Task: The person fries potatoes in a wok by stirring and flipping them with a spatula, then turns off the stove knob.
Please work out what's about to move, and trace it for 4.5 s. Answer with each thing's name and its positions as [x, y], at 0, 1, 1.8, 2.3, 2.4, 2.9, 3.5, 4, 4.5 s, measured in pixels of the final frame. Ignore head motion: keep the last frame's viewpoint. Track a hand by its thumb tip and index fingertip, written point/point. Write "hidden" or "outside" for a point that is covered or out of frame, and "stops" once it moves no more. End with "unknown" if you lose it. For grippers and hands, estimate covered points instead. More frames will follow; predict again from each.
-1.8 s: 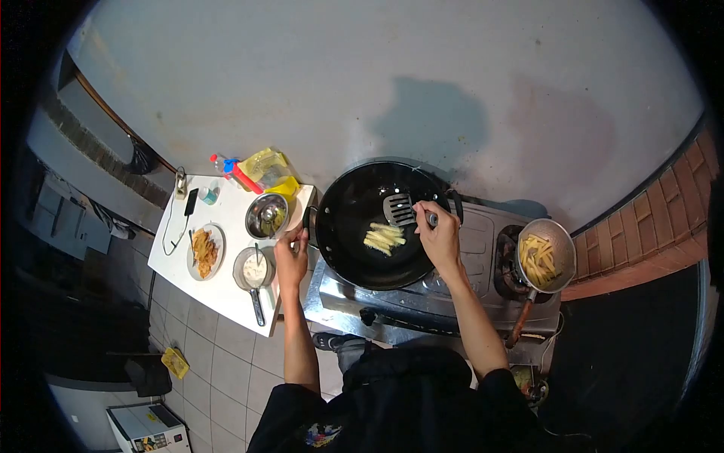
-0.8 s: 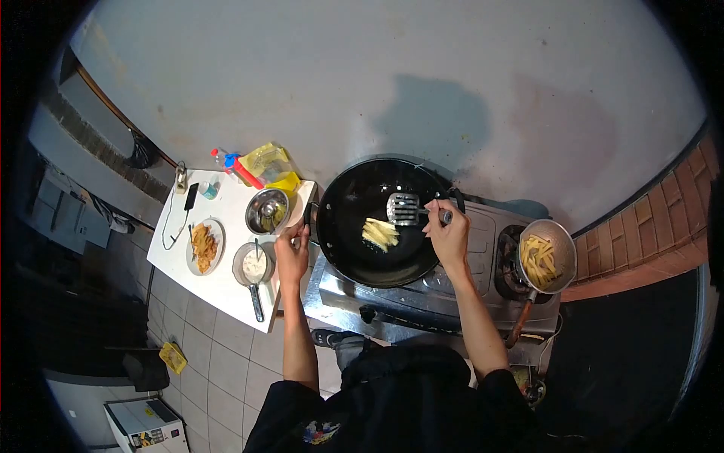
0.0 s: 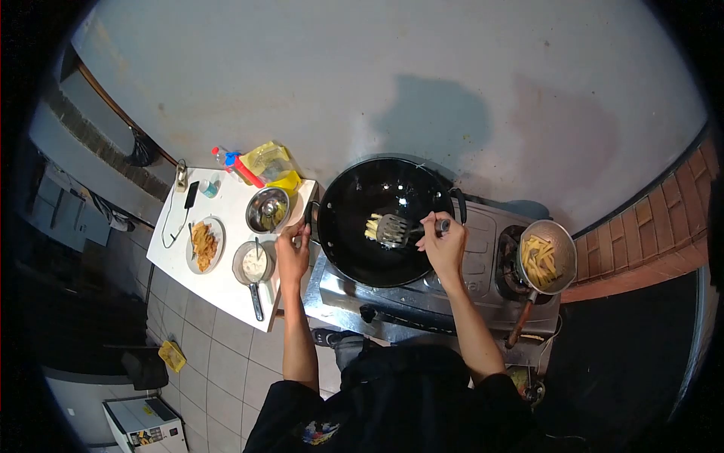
black slotted spatula: [408, 231] [408, 234] [411, 218] [415, 220] [417, 217] [425, 221] [420, 226] [422, 229] [418, 221]
right hand: [428, 213]/[423, 222] [421, 221]/[432, 232] [418, 196]/[427, 207] [418, 196]/[432, 206] [419, 196]/[432, 206] [429, 198]/[440, 209] [431, 208]/[440, 219] stops

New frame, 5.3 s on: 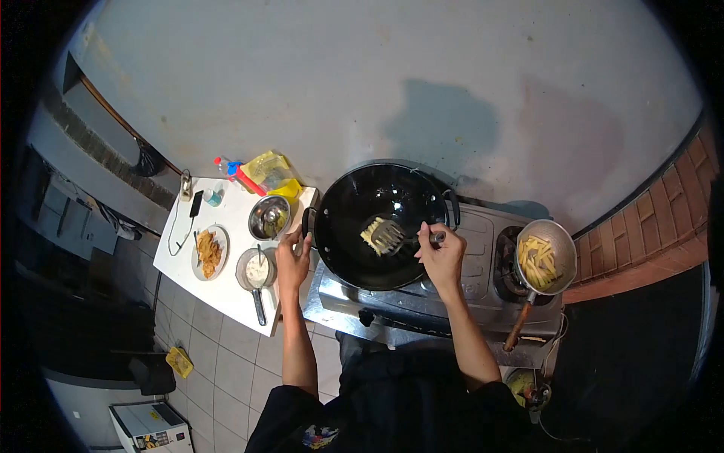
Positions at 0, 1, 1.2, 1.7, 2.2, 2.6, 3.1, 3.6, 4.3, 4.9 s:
right hand: [422, 227]/[427, 242] [418, 231]/[425, 242] [420, 229]/[431, 239] [418, 233]/[428, 242] [416, 237]/[425, 244] [418, 237]/[426, 245] [409, 236]/[412, 243] [417, 235]/[416, 245] [418, 237]/[417, 249] [428, 233]/[428, 242]

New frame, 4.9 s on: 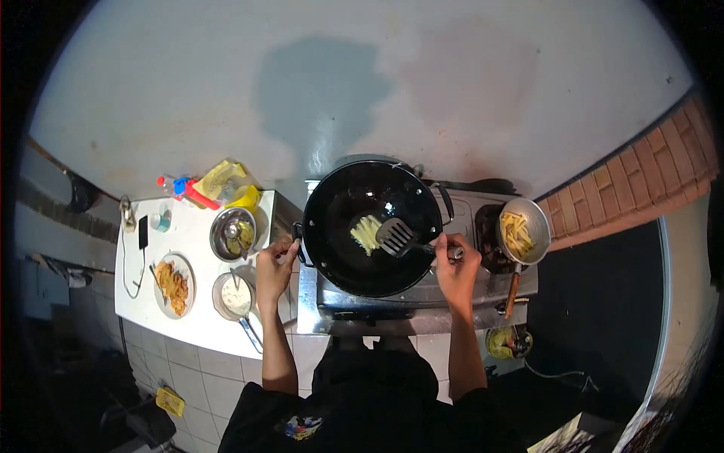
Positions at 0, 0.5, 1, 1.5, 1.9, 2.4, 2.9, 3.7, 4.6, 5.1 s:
black slotted spatula: [413, 243] [430, 230] [419, 218] [405, 231] [411, 236] [410, 228] [408, 229] [407, 233] [398, 239] [397, 245]
right hand: [439, 235]/[438, 243] [442, 227]/[446, 227] [422, 215]/[428, 211] [415, 231]/[420, 228] [423, 241]/[426, 237] [422, 224]/[425, 223] [422, 223]/[422, 224] [424, 229]/[423, 231] [418, 233]/[416, 238] [421, 231]/[418, 242]

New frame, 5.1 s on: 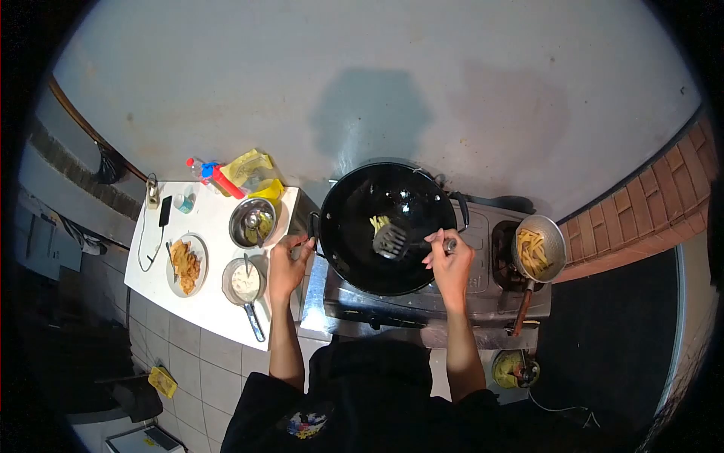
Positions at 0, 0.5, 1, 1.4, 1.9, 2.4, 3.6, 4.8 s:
black slotted spatula: [409, 243] [409, 232] [395, 233] [395, 236] [397, 237] [394, 240] [394, 241] [409, 233]
right hand: [434, 231]/[430, 243] [422, 230]/[423, 235] [406, 239]/[409, 237] [407, 243]/[409, 241] [408, 248]/[411, 245] [407, 249]/[409, 246] [408, 246]/[408, 243] [434, 216]/[429, 230]

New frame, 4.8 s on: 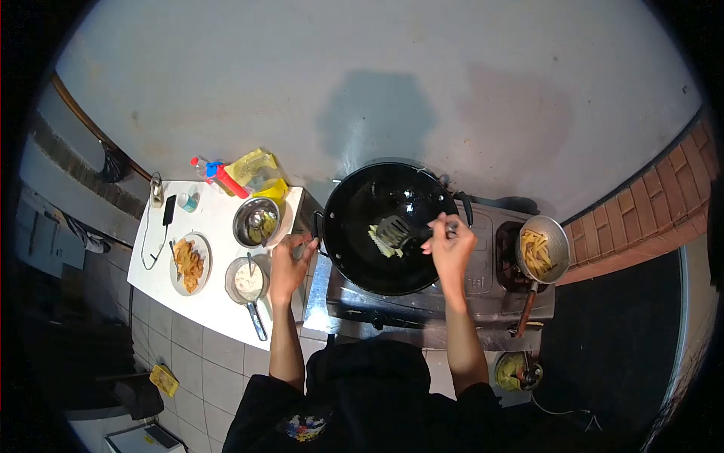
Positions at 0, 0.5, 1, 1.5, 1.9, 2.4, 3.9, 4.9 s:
black slotted spatula: [413, 232] [411, 243] [411, 244] [425, 241] [427, 246] [424, 238] [410, 247] [419, 244]
right hand: [438, 215]/[433, 230] [440, 233]/[434, 247] [444, 232]/[436, 245] [457, 232]/[447, 243] [448, 235]/[444, 246] [437, 236]/[438, 241] [442, 233]/[435, 246] [453, 230]/[445, 242]

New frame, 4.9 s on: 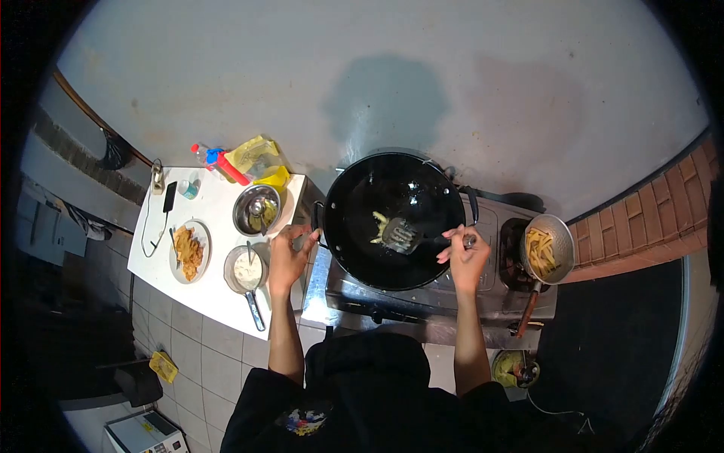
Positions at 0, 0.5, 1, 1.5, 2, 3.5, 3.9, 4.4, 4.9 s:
left hand: [317, 233]/[308, 230] [318, 233]/[311, 227] [317, 234]/[309, 229] [318, 234]/[310, 229] [317, 235]/[309, 230] [317, 234]/[309, 229] [318, 234]/[309, 230] [318, 234]/[308, 230] [320, 248]/[305, 239]
right hand: [458, 226]/[449, 237] [453, 226]/[445, 238] [454, 232]/[445, 241] [446, 238]/[437, 245] [450, 235]/[439, 244] [446, 233]/[437, 242] [459, 240]/[449, 248] [461, 230]/[452, 239] [451, 222]/[443, 231]

